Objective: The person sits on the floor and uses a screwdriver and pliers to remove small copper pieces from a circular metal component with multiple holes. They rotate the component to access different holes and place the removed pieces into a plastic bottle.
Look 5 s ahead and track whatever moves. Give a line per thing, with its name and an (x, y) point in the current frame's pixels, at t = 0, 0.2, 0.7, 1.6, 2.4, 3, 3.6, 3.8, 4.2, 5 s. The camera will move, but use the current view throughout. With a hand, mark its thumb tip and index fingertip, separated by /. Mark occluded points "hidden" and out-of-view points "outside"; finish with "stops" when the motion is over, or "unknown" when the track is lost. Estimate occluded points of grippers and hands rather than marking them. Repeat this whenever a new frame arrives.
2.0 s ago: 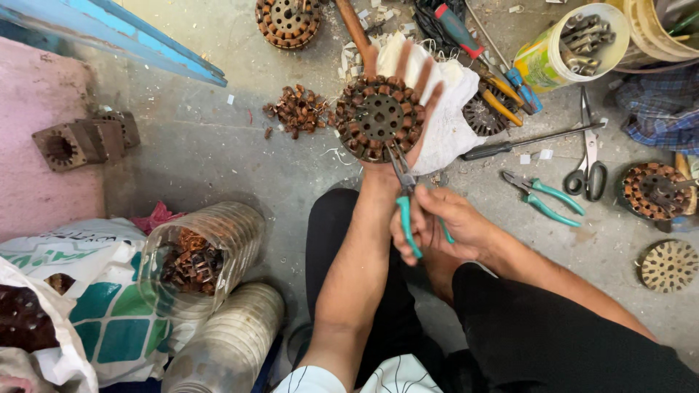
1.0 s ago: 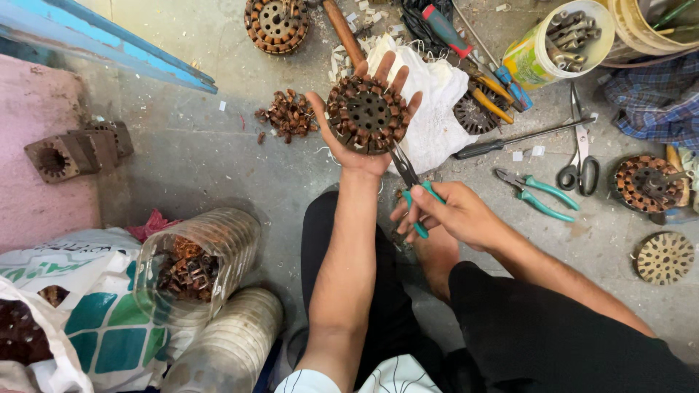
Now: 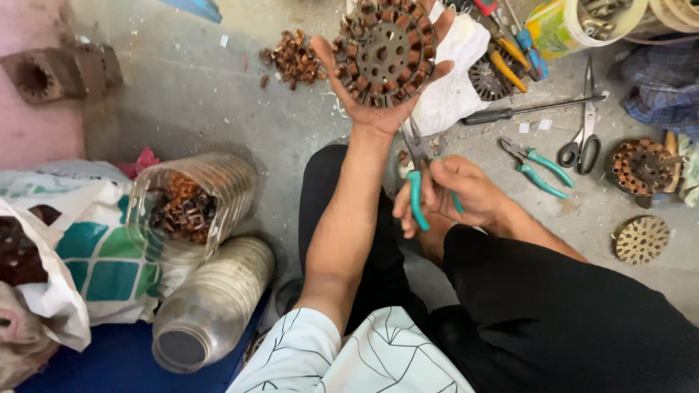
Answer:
round motor stator with copper coils: (383, 52) (380, 57) (396, 51) (400, 62) (376, 64) (399, 40) (395, 37) (391, 47) (383, 48) (382, 45)
teal-handled needle-nose pliers: (422, 168) (424, 159) (431, 135) (434, 147) (424, 149) (418, 129) (430, 124) (427, 135) (426, 158) (435, 142)
left hand: (307, 39)/outside (305, 40)/(386, 1) (331, 27)/(408, 13) (336, 35)/(422, 1) (314, 20)/(396, 0) (334, 34)/outside (339, 38)/outside (333, 55)/outside (318, 42)/outside (318, 30)/outside
right hand: (440, 162)/(434, 204) (444, 147)/(441, 194) (429, 143)/(433, 171) (453, 136)/(456, 176) (439, 135)/(443, 178) (435, 124)/(425, 165) (438, 124)/(440, 161) (448, 121)/(452, 165) (447, 150)/(439, 193) (442, 146)/(437, 178)

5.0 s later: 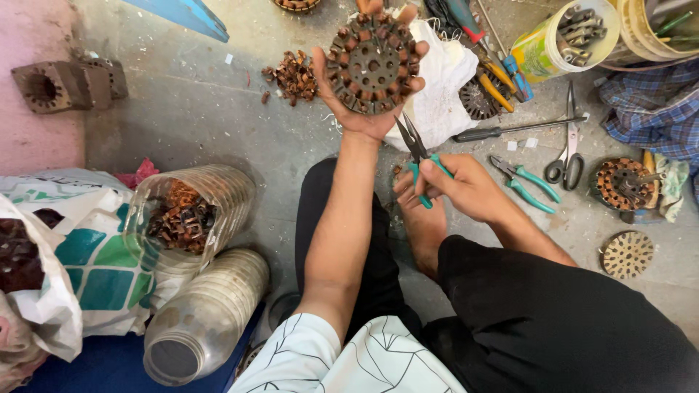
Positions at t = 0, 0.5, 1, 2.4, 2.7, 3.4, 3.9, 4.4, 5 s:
round motor stator with copper coils: (372, 64) (383, 63) (384, 63) (360, 76) (367, 81) (367, 79) (360, 77) (365, 79) (373, 80)
teal-handled needle-nose pliers: (421, 157) (423, 142) (417, 141) (411, 169) (402, 164) (402, 161) (415, 162) (419, 157) (423, 156)
left hand: (312, 48)/(379, 9) (324, 42)/(400, 10) (329, 48)/(396, 7) (305, 52)/(372, 14) (311, 48)/(394, 16) (311, 49)/(391, 16) (309, 44)/(384, 18) (315, 45)/(392, 18) (323, 50)/(401, 22)
right hand: (427, 161)/(422, 192) (433, 144)/(431, 181) (426, 142)/(417, 176) (426, 154)/(430, 196) (415, 157)/(419, 196) (414, 153)/(419, 188) (419, 168)/(416, 197) (420, 162)/(416, 190) (437, 145)/(445, 185)

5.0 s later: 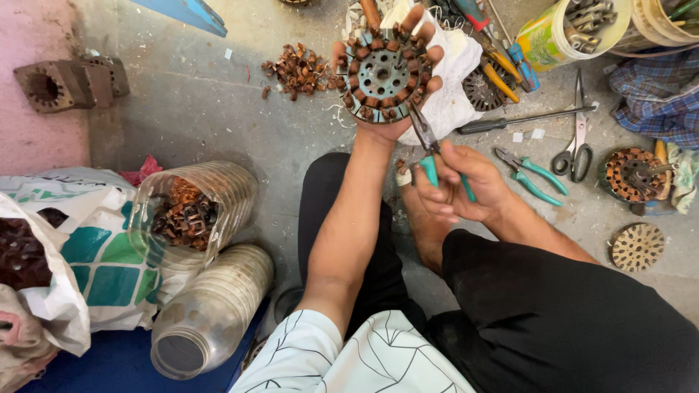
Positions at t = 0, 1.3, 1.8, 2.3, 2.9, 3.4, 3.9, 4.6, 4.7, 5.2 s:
round motor stator with copper coils: (383, 74) (356, 91) (362, 93) (357, 90) (362, 94) (364, 91) (371, 94) (359, 94) stops
teal-handled needle-nose pliers: (433, 153) (413, 177) (407, 173) (404, 172) (399, 173) (400, 167) (412, 162) (406, 181) (408, 178) (404, 173)
left hand: (333, 42)/(414, 13) (320, 40)/(374, 54) (331, 41)/(388, 57) (321, 42)/(373, 50) (326, 46)/(384, 56) (335, 46)/(388, 51) (345, 38)/(400, 61) (353, 37)/(380, 47) (352, 37)/(380, 53) (352, 33)/(385, 63)
right hand: (448, 142)/(455, 182) (429, 163)/(431, 204) (422, 159)/(426, 197) (419, 164)/(419, 205) (415, 161)/(407, 204) (416, 167)/(414, 203) (422, 161)/(421, 195) (424, 171)/(425, 214) (423, 166)/(426, 210) (420, 159)/(425, 201)

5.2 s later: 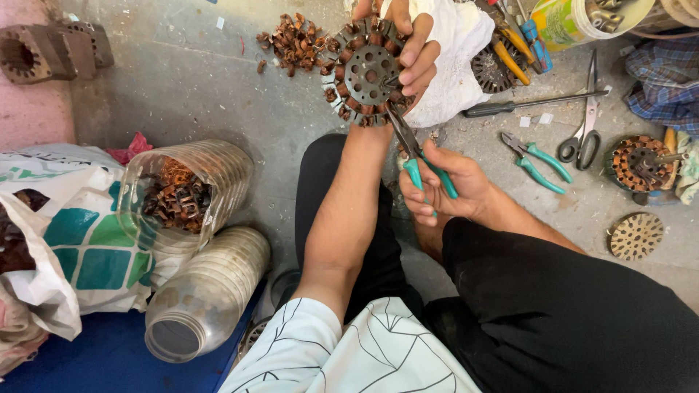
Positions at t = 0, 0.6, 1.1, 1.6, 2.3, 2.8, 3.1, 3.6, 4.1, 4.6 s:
round motor stator with copper coils: (369, 73) (369, 69) (372, 70) (373, 69) (380, 66) (386, 71) (391, 75) (406, 61) (418, 56) (437, 67)
teal-handled needle-nose pliers: (415, 156) (409, 147) (429, 156) (430, 156) (422, 148) (416, 149) (430, 148) (509, 114) (450, 122) (448, 131)
left hand: (365, 1)/(401, 34) (368, 2)/(399, 30) outside/(404, 32) (378, 2)/(400, 33) outside/(416, 46) (409, 6)/(426, 52) (403, 14)/(431, 48) (364, 27)/(404, 28) (434, 33)/(399, 27) (443, 53)/(430, 40)
right hand: (432, 141)/(437, 185) (411, 153)/(414, 180) (446, 144)/(434, 191) (446, 146)/(435, 192) (441, 139)/(441, 180) (434, 146)/(424, 186) (446, 144)/(439, 177) (513, 124)/(493, 153) (444, 138)/(450, 150) (465, 139)/(477, 128)

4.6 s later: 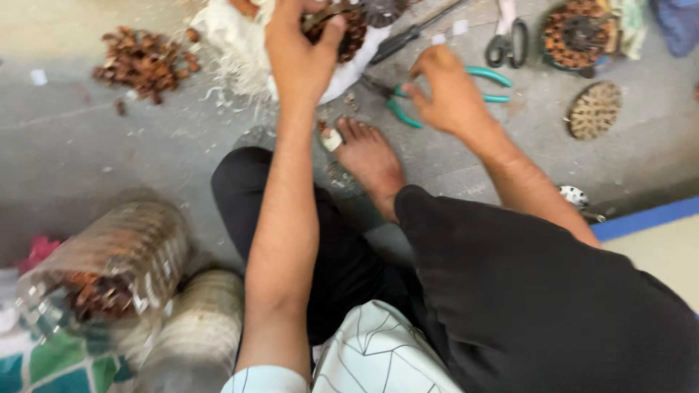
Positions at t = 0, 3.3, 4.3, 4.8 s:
round motor stator with copper coils: (336, 33) hidden hidden (356, 18)
long black-handled screwdriver: (424, 24) (378, 4) hidden hidden
right hand: (405, 92)/(413, 76) outside unknown

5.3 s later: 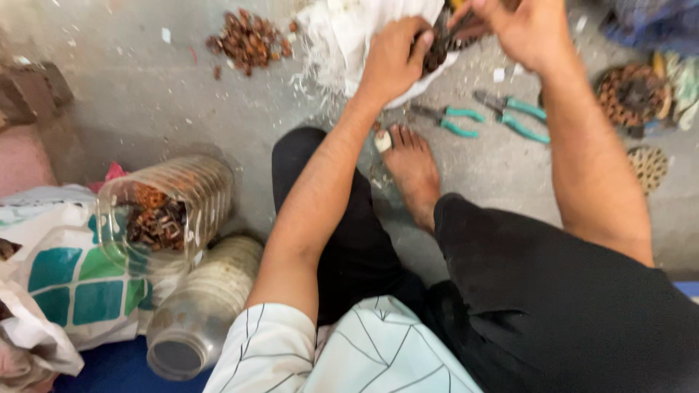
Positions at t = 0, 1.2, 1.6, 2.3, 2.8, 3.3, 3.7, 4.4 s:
round motor stator with copper coils: (435, 50) (385, 48) (393, 32) (394, 33) (398, 38) (392, 32) (390, 38) (390, 38)
long black-handled screwdriver: (470, 17) outside outside outside outside outside outside outside
left hand: (427, 35)/(424, 34) (386, 8)/outside outside outside/(382, 3) (389, 2)/(386, 6) (386, 6)/(384, 6) (384, 4)/(384, 4) (375, 13)/(386, 10)
right hand: outside (386, 21)/(396, 12) outside outside outside outside outside outside

